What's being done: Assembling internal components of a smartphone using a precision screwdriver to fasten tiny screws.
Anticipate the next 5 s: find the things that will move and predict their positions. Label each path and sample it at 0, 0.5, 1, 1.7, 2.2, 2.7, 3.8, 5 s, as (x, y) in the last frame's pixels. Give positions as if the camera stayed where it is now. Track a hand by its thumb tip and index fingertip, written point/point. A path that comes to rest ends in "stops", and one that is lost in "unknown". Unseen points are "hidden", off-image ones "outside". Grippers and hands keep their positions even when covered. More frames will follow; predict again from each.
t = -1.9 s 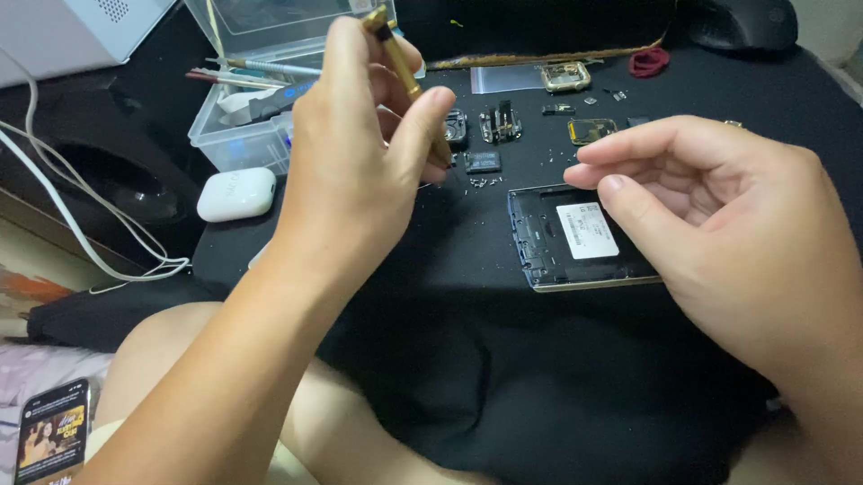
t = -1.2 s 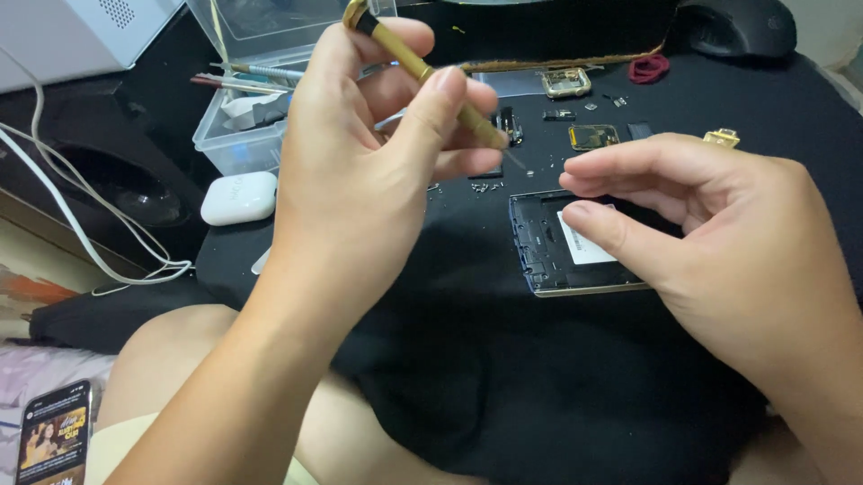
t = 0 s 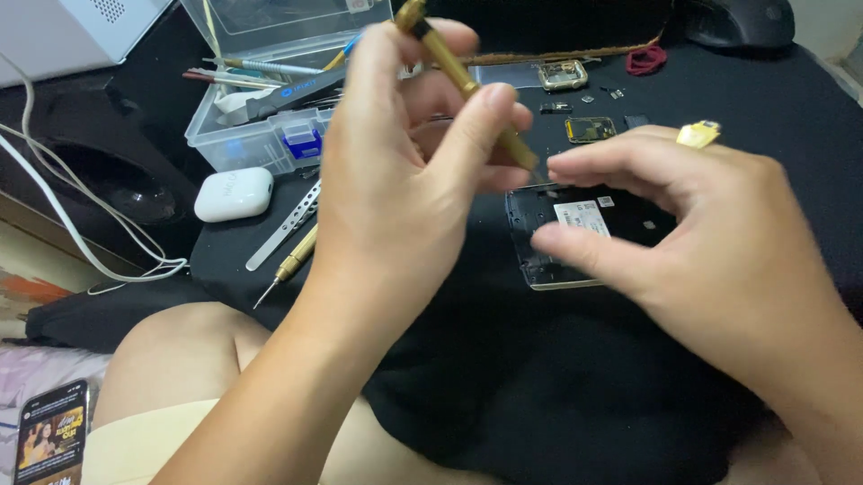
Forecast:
gold precision screwdriver with black band: (472, 92) (475, 92) (488, 94) (514, 96) (507, 101) (417, 72) (405, 108) (411, 110)
left hand: (508, 100)/(464, 39) (503, 94)/outside (511, 113)/outside (503, 121)/outside (507, 112)/outside (440, 81)/outside (418, 117)/(350, 31) (433, 120)/(354, 20)
right hand: (551, 254)/(563, 180) (523, 300)/(544, 208) (523, 297)/(543, 208) (517, 295)/(537, 197) (518, 294)/(539, 200) (523, 284)/(525, 207) (523, 282)/(532, 201) (559, 238)/(556, 192)

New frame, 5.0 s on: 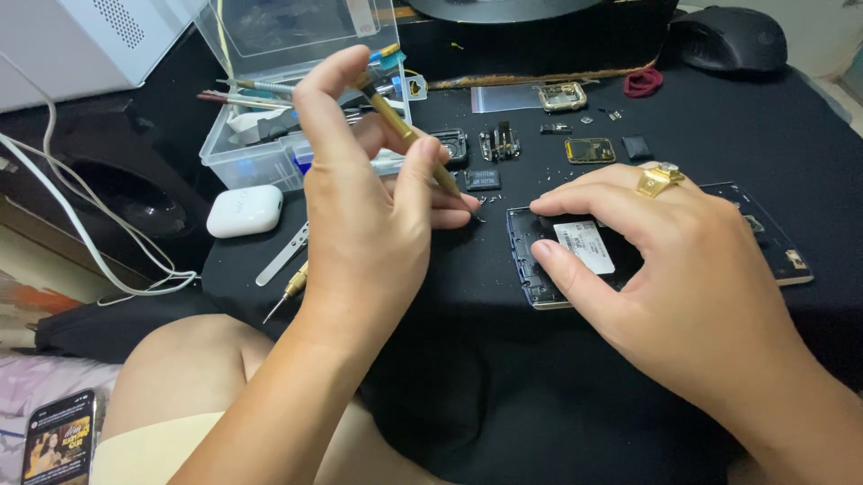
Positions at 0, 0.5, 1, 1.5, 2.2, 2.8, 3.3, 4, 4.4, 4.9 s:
gold precision screwdriver with black band: (409, 136) (404, 136) (415, 140) (465, 157) (471, 159) (451, 140) (470, 150) (515, 151) stops
left hand: (429, 146)/(354, 53) (423, 146)/(353, 58) (437, 150)/(359, 63) (487, 153)/(407, 77) (493, 152)/(414, 78) (479, 138)/(397, 46) (498, 151)/(431, 53) (523, 173)/(524, 47) (506, 178)/(524, 46) (506, 179)/(524, 45)
right hand: (553, 260)/(549, 215) (553, 258)/(549, 214) (558, 255)/(554, 215) (552, 255)/(564, 231) (556, 250)/(571, 242) (523, 291)/(551, 223) (519, 297)/(548, 226) (518, 295)/(538, 239) stops

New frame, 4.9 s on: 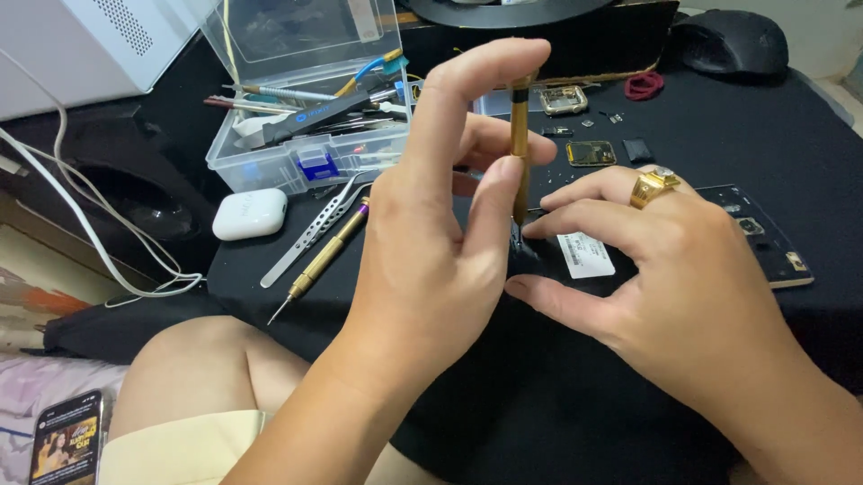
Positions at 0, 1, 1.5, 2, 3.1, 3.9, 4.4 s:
gold precision screwdriver with black band: (519, 151) (423, 133) (436, 142) (466, 163) (465, 160) (490, 182) (525, 181)
left hand: (507, 180)/(523, 48) (435, 144)/(371, 47) (451, 161)/(374, 63) (479, 180)/(408, 90) (484, 179)/(404, 83) (516, 203)/(464, 73) (505, 207)/(533, 77)
right hand: (520, 292)/(536, 239) (523, 290)/(524, 257) (543, 262)/(550, 209) (558, 253)/(569, 237) (532, 273)/(559, 224) (517, 307)/(543, 242) (521, 309)/(542, 241)

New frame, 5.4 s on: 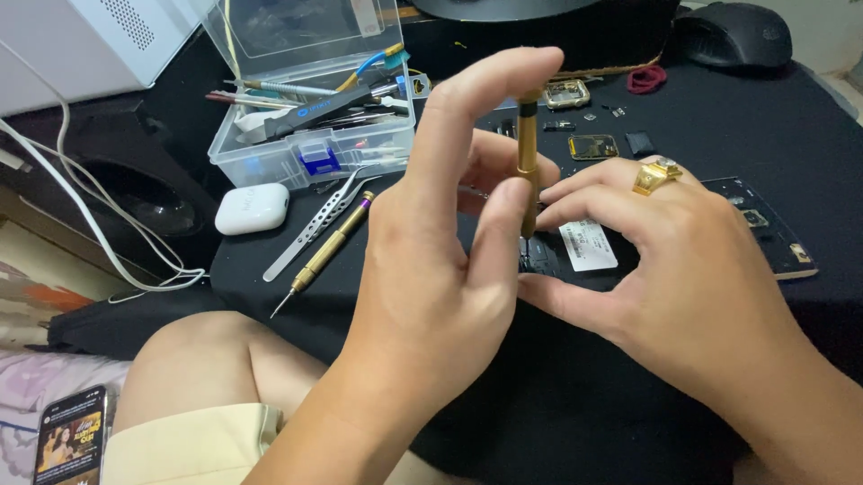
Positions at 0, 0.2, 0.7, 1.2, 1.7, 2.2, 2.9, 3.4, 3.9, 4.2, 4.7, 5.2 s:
gold precision screwdriver with black band: (527, 167) (529, 174) (448, 130) (451, 128) (477, 153) (480, 159) (457, 154) (488, 150) (559, 144) (560, 129) (569, 150) (514, 137)
left hand: (514, 200)/(534, 56) (536, 209)/(542, 65) (464, 140)/(397, 34) (462, 137)/(409, 52) (481, 163)/(415, 89) (490, 171)/(424, 92) (477, 168)/(390, 71) (505, 160)/(438, 62) (562, 164)/(578, 41) (575, 146)/(578, 43) (579, 123)/(598, 50) (527, 170)/(489, 26)
right hand: (527, 297)/(548, 233) (529, 292)/(556, 234) (531, 280)/(553, 237) (529, 280)/(551, 234) (562, 244)/(568, 205) (564, 242)/(582, 229) (528, 293)/(553, 218) (529, 296)/(562, 235) (531, 298)/(567, 242) (530, 292)/(565, 242) (536, 297)/(561, 236) (526, 296)/(562, 237)

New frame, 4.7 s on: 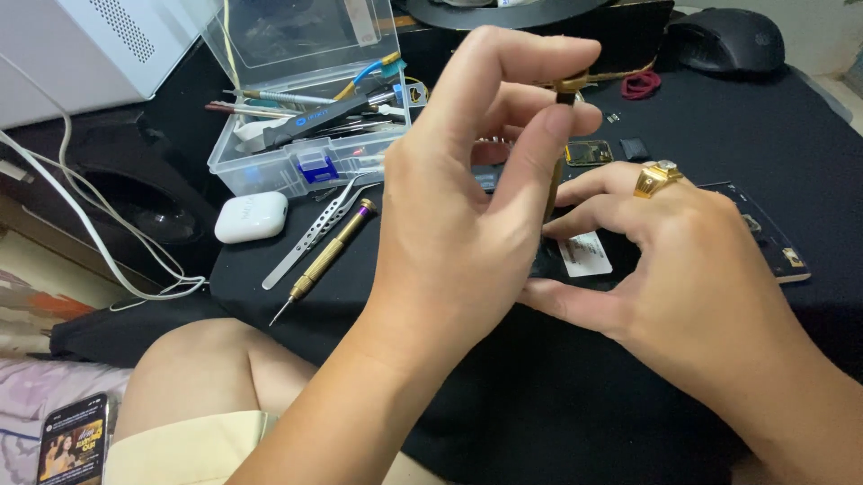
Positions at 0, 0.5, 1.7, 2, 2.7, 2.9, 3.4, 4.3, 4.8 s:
gold precision screwdriver with black band: (558, 155) (506, 142) (459, 155) (468, 164) (464, 163) (467, 164) (470, 166) (502, 204) (550, 205)
left hand: (567, 128)/(584, 57) (520, 174)/(479, 34) (470, 167)/(409, 71) (485, 176)/(424, 79) (480, 172)/(416, 80) (482, 172)/(421, 81) (485, 173)/(425, 83) (527, 217)/(468, 86) (548, 242)/(585, 97)
right hand: (530, 300)/(555, 239) (521, 299)/(556, 240) (571, 239)/(569, 206) (568, 242)/(573, 215) (570, 235)/(577, 221) (573, 236)/(578, 221) (568, 234)/(579, 223) (569, 241)/(580, 231) (575, 247)/(579, 231)

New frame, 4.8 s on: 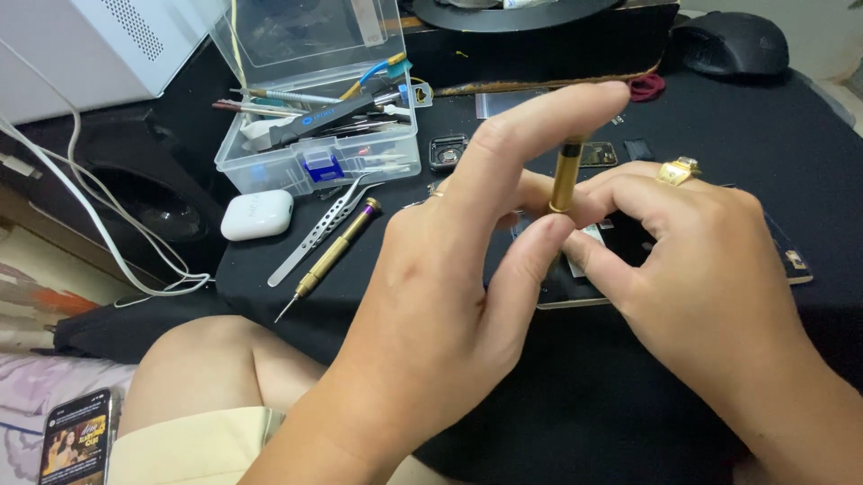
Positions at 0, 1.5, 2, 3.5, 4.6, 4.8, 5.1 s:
left hand: (559, 239)/(598, 95) (546, 230)/(593, 97) (579, 246)/(592, 108) (579, 246)/(604, 112) (585, 245)/(606, 117) (567, 244)/(609, 109) (566, 248)/(610, 102)
right hand: (582, 246)/(586, 230) (575, 235)/(582, 223) (580, 253)/(575, 225) (588, 265)/(598, 251) (593, 263)/(596, 255) (591, 266)/(601, 250) (589, 267)/(593, 247)

